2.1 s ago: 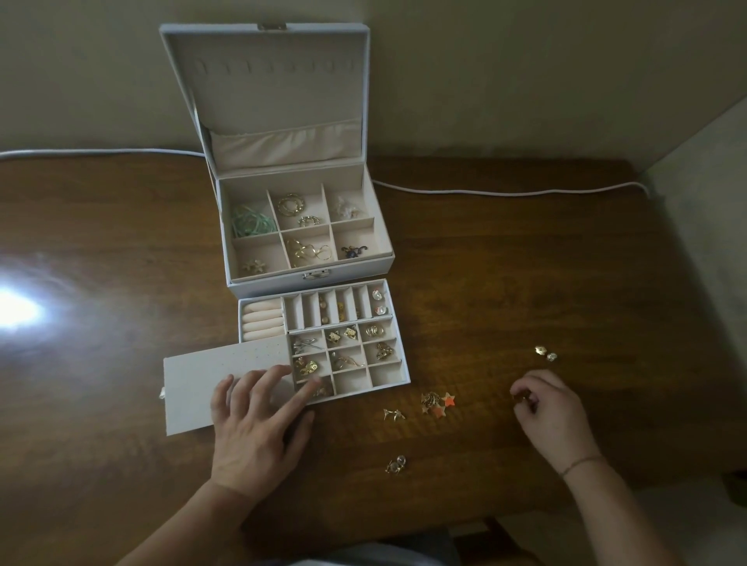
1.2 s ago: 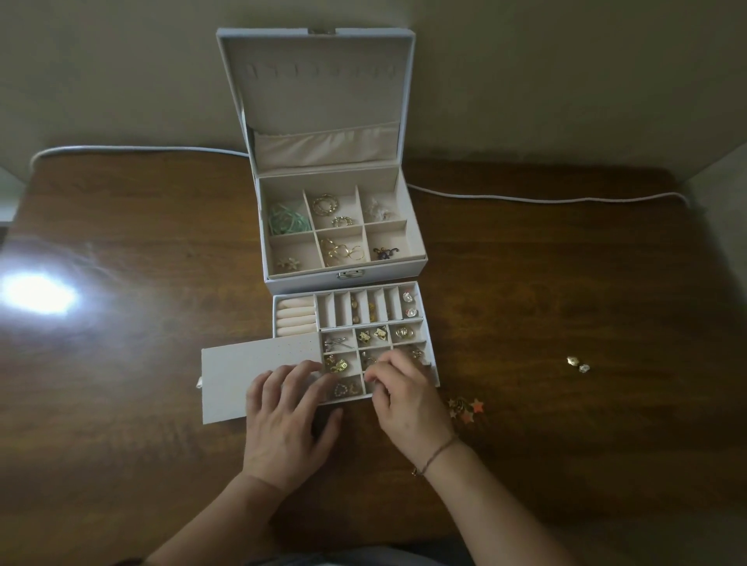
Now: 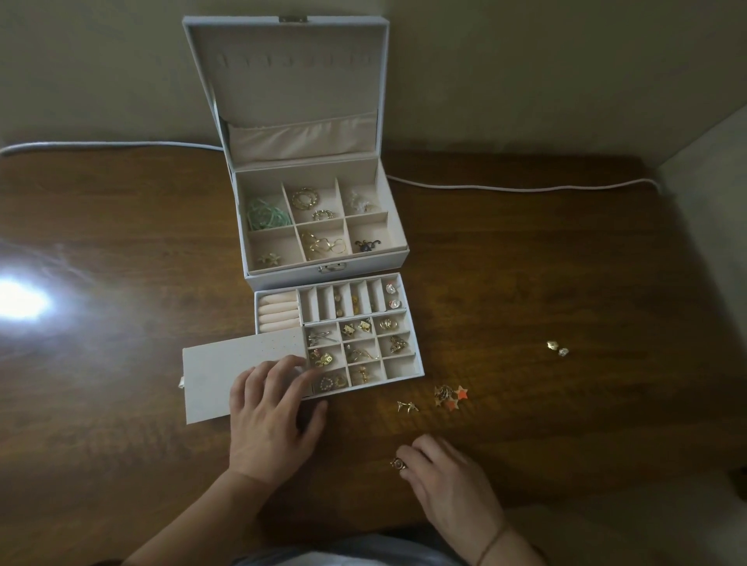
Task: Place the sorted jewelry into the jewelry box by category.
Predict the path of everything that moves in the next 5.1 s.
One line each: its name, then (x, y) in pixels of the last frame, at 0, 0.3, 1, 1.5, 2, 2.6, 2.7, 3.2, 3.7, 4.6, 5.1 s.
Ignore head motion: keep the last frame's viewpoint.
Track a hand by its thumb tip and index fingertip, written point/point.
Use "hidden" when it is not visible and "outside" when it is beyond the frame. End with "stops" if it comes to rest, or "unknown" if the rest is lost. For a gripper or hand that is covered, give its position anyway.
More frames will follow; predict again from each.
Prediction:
silver hoop earrings: (399, 464) (395, 460) (384, 450) (393, 459) (389, 449) (398, 447) (401, 447) (415, 405) (394, 370) stops
right hand: (399, 491)/(393, 468) (392, 483)/(391, 452) (384, 479)/(378, 468) (393, 467)/(372, 439) (387, 458)/(386, 457) (393, 439)/(391, 436) (398, 439)/(395, 439) (412, 403)/(404, 399) (405, 372)/(396, 352) (454, 407)/(457, 380) (444, 411)/(447, 400)

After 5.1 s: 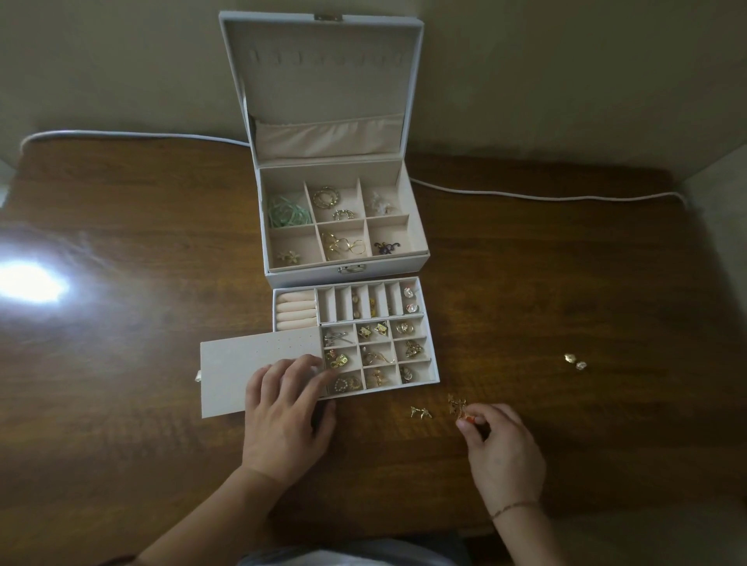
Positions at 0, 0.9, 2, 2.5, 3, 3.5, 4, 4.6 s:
orange star earrings: (466, 413) (464, 413) (433, 375) (398, 206) (395, 170) (392, 199) stops
left hand: (330, 403)/(329, 372) (329, 405)/(329, 372) (331, 412)/(332, 375) (334, 422)/(338, 382) (331, 400)/(335, 382) (333, 410)/(337, 386) (332, 396)/(328, 381) (339, 394)/(324, 374)
right hand: (457, 420)/(461, 408) (459, 418)/(464, 391) (450, 386)/(459, 379) (402, 200)/(407, 200) (390, 164)/(397, 170) (400, 192)/(395, 192) (578, 285)/(568, 273) (561, 371)/(556, 353)

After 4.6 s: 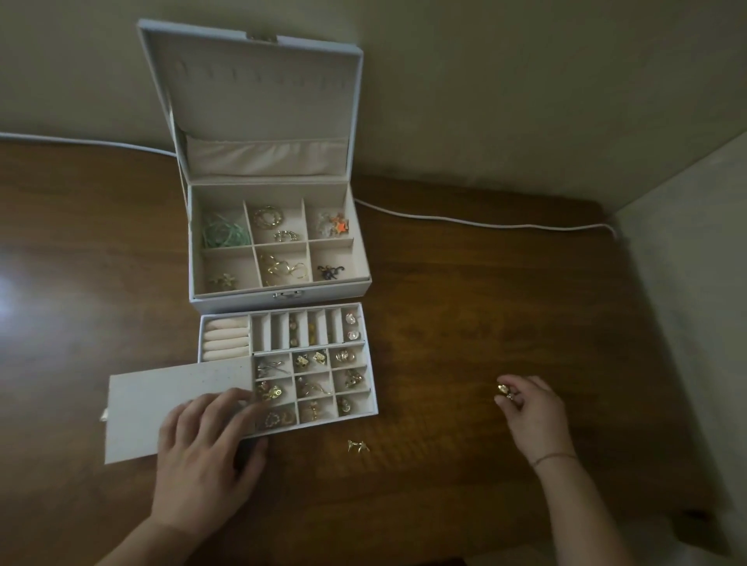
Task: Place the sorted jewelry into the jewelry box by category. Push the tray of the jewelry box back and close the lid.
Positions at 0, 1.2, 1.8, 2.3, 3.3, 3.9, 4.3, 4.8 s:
round gold stud earrings: (505, 391) hidden (275, 332) stops
thin gold earrings: (358, 446) (358, 446) (354, 448) (317, 389) (272, 332) (257, 333) stops
white jewelry tray with flap: (287, 369) (287, 369) (287, 369) (287, 369) (287, 369) (254, 378) (284, 369) (289, 368)
left hand: (264, 433)/(253, 408) (264, 443)/(260, 406) (262, 442)/(258, 408) (264, 444)/(260, 406) (262, 446)/(261, 404) (20, 420)/(69, 372) (332, 418)/(323, 365) (331, 418)/(316, 369)
right hand: (499, 398)/(495, 379) (312, 314)/(286, 305) (353, 463)/(343, 442) (317, 396)/(313, 384) (260, 333)/(257, 321) (389, 359)/(387, 353) (362, 384)/(363, 348) (349, 399)/(358, 333)

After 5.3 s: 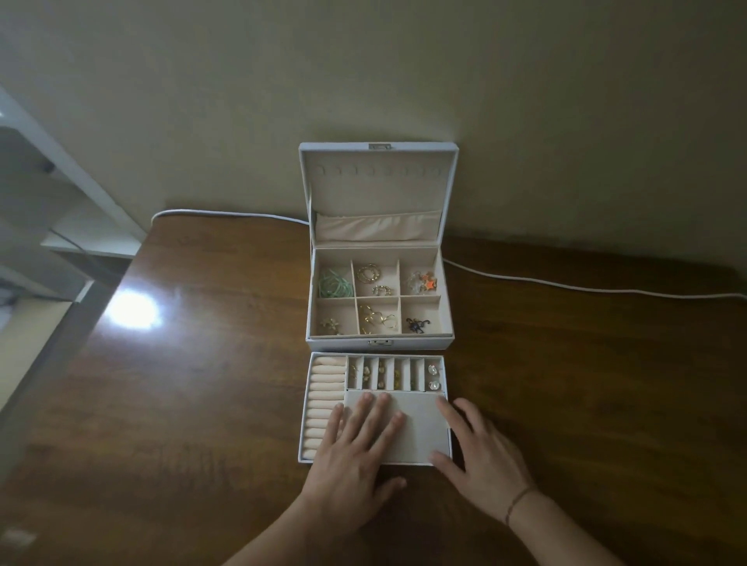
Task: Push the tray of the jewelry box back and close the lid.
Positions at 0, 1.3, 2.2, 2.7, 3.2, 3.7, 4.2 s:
white jewelry tray with flap: (376, 407) (384, 288) (380, 287) (384, 282) (384, 282) hidden hidden
white jewelry box with lid: (378, 265) (378, 265) (378, 265) (378, 265) (382, 277) (379, 301) (389, 299)
left hand: (404, 482)/(391, 414) (366, 330)/(320, 281) (385, 313)/(364, 274) (357, 257)/(336, 229) (278, 202)/(299, 229) (333, 325)/(306, 312) (359, 347)/(319, 298)
right hand: (425, 449)/(438, 390) (429, 337)/(452, 276) (424, 306)/(434, 273) (431, 264)/(435, 249) (491, 199)/(455, 227) (446, 322)/(450, 311) (420, 354)/(425, 286)

